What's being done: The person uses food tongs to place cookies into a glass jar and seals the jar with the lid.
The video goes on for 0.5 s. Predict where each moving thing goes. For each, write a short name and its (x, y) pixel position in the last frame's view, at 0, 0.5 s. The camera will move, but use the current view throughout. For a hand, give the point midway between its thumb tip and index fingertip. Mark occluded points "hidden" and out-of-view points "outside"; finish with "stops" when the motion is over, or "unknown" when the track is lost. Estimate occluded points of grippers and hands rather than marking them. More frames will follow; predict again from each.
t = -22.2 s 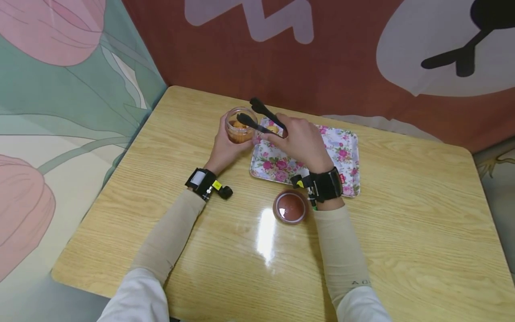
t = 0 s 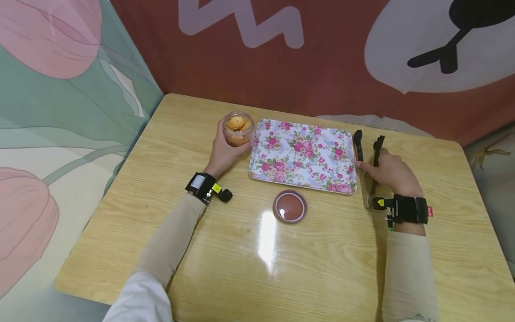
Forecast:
right hand: (372, 161) (340, 163)

